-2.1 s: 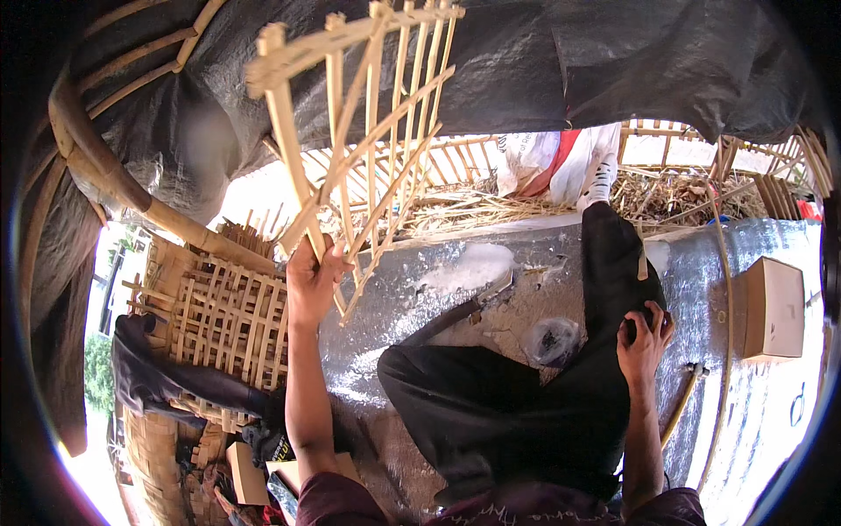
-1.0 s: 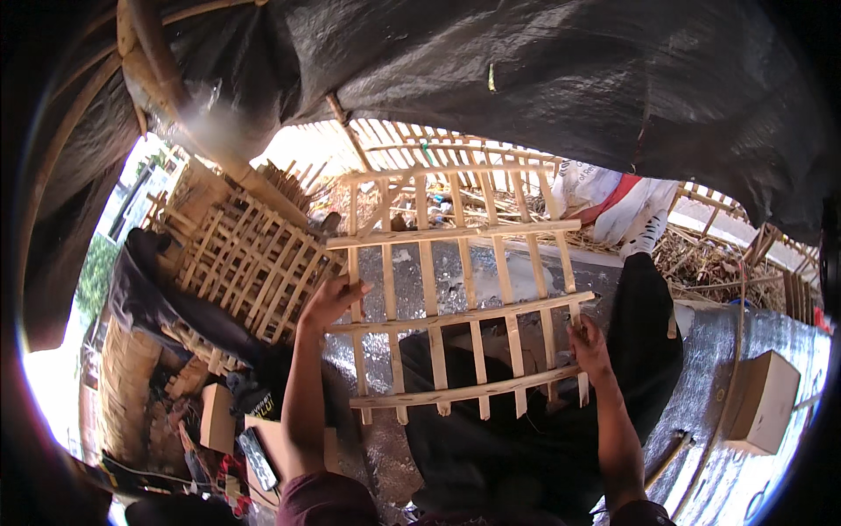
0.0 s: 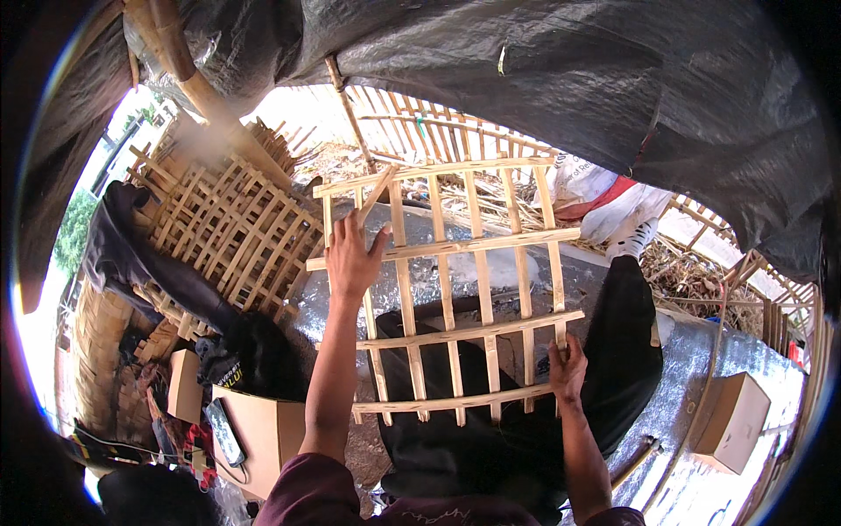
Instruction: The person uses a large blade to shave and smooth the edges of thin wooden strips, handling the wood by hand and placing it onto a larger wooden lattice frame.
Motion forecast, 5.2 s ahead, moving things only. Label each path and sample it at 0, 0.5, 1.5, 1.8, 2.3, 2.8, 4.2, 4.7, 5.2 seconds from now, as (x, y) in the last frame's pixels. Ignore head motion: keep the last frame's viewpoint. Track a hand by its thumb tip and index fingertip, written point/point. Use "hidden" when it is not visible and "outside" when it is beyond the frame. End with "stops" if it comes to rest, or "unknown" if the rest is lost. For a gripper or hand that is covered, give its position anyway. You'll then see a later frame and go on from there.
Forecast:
bamboo lattice panel with diagonal brace: (447, 287) (443, 285) (449, 295) (453, 292) (440, 283) (414, 308) stops
left hand: (385, 233)/(356, 211) (357, 220)/(344, 213) (365, 349)/(331, 346) (356, 341)/(343, 343) (344, 332)/(351, 345) (325, 354)/(327, 355) (333, 351)/(323, 353) (350, 356)/(320, 340) (383, 346)/(378, 283)
right hand: (554, 344)/(559, 340) (552, 345)/(559, 334) (545, 347)/(562, 335) (545, 348)/(562, 336) (534, 338)/(559, 317) (501, 372)/(509, 347) (508, 364)/(529, 345) stops

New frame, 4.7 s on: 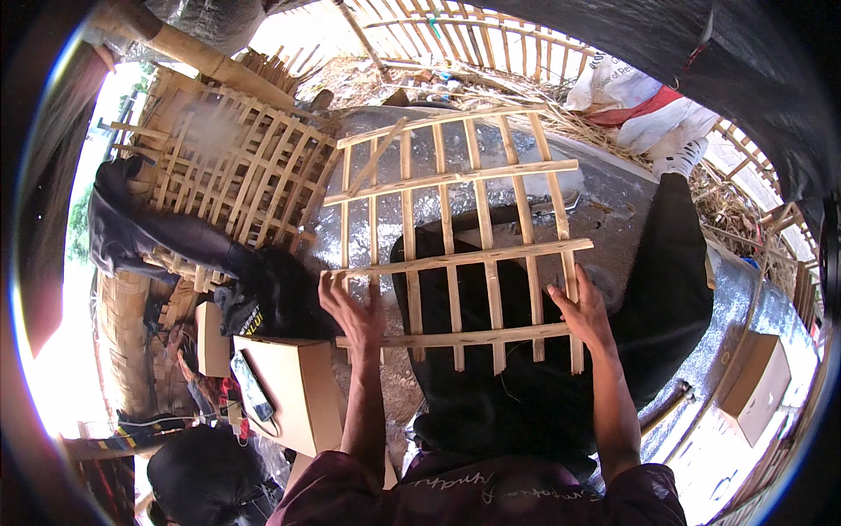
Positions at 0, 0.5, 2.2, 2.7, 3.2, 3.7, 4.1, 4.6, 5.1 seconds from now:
bamboo lattice panel with diagonal brace: (449, 221) (449, 223) (451, 222) (452, 220) (449, 220) (450, 221) (448, 217) (457, 191) (430, 207)
left hand: (374, 283)/(339, 270) (411, 268)/(400, 197) (410, 270)/(416, 210) (401, 273)/(412, 217) (388, 279)/(412, 212) (381, 266)/(359, 216) (363, 298)/(336, 287) (320, 247)/(311, 239) (320, 262)/(310, 259)
right hand: (552, 292)/(573, 266) (555, 291)/(573, 271) (551, 290)/(572, 268) (555, 288)/(575, 265) (554, 288)/(574, 266) (557, 289)/(572, 264) (566, 265)/(581, 244) (537, 263)/(557, 233) (700, 258)/(712, 248)

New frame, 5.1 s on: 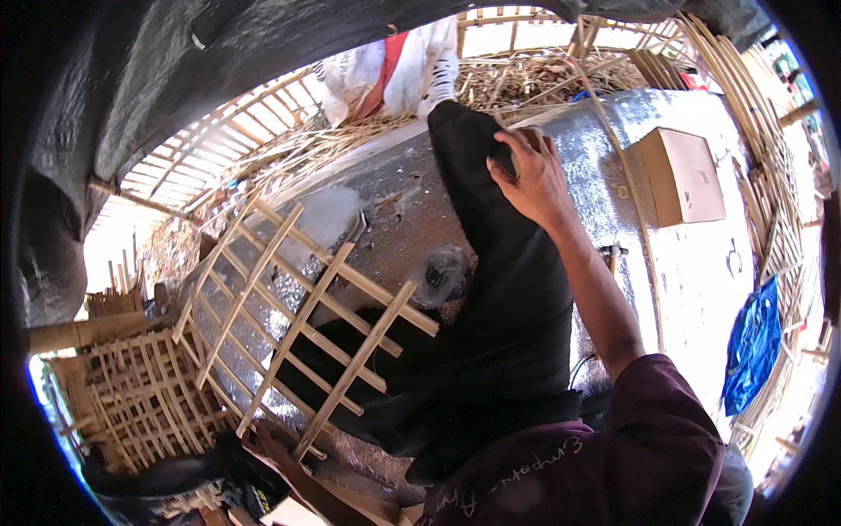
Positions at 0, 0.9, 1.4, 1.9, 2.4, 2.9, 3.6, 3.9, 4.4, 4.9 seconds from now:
bamboo lattice panel with diagonal brace: (286, 316) (244, 313) (142, 274) (144, 340) (161, 358) (163, 380) (137, 343) (138, 345) (194, 317) (203, 314)
left hand: (255, 425)/(249, 428) (203, 422)/(192, 423) (87, 374)/(73, 370) (85, 390)/(67, 378) (131, 423)/(113, 417) (149, 448)/(132, 443) (134, 435)/(118, 437) (150, 439)/(134, 448) (212, 405)/(197, 408) (217, 391)/(207, 400)
right hand: (496, 164)/(499, 146) (535, 207)/(537, 190) (537, 201)/(535, 186) (534, 197)/(533, 183) (541, 192)/(539, 178) stops

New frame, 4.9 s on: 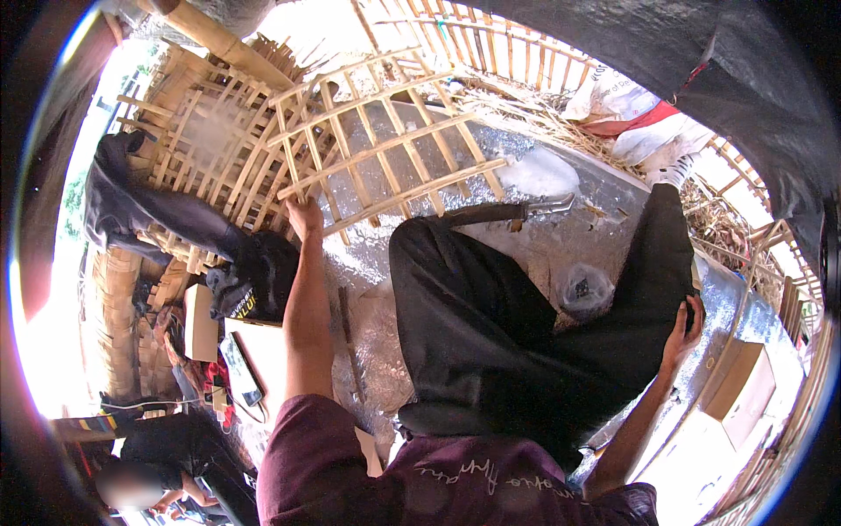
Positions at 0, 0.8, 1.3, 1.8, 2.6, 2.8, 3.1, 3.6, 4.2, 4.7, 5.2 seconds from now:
bamboo lattice panel with diagonal brace: (374, 134) (409, 193) (424, 206) stops
dark brown wooden strip: (351, 346) (351, 346) (351, 346) (355, 340) (379, 251) (389, 253) (386, 253) (389, 248) (395, 249) stops
left hand: (309, 196)/(291, 194) (353, 274)/(343, 268) (384, 299)/(366, 287) (360, 348)/(352, 342) (384, 245)/(383, 244) (388, 244)/(387, 243) (386, 242)/(388, 242) (390, 237)/(390, 240) (397, 239)/(393, 240) stops

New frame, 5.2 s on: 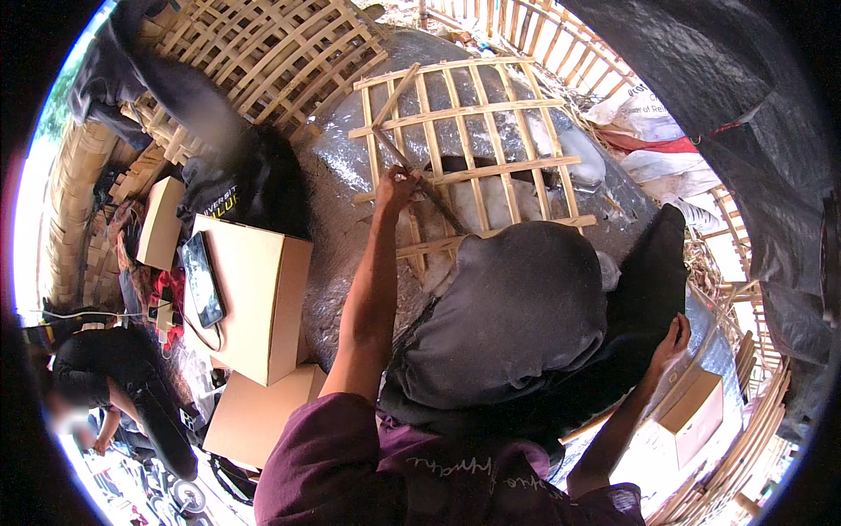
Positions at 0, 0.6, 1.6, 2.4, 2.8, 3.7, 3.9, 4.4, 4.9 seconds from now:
left hand: (419, 173)/(411, 176) (427, 173)/(418, 178) (425, 180)/(419, 158) (428, 184)/(421, 161) stops

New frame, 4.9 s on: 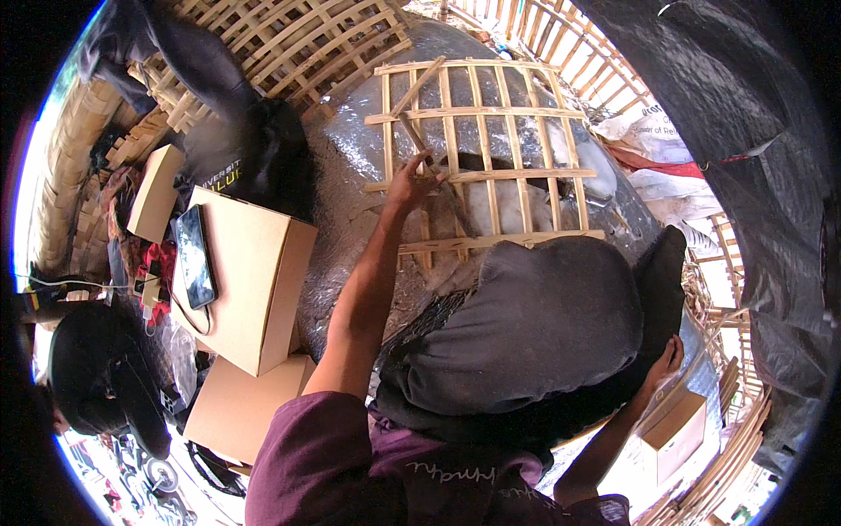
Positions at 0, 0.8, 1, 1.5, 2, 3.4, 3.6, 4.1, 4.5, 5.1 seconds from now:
right hand: (672, 342)/(674, 336) (672, 341)/(674, 336) (672, 345)/(675, 344) (662, 359)/(667, 364) (662, 361)/(663, 366) (657, 367)/(661, 366) (656, 371)/(661, 369) (658, 371)/(661, 369) (676, 365)/(680, 360) (674, 336)/(670, 337)

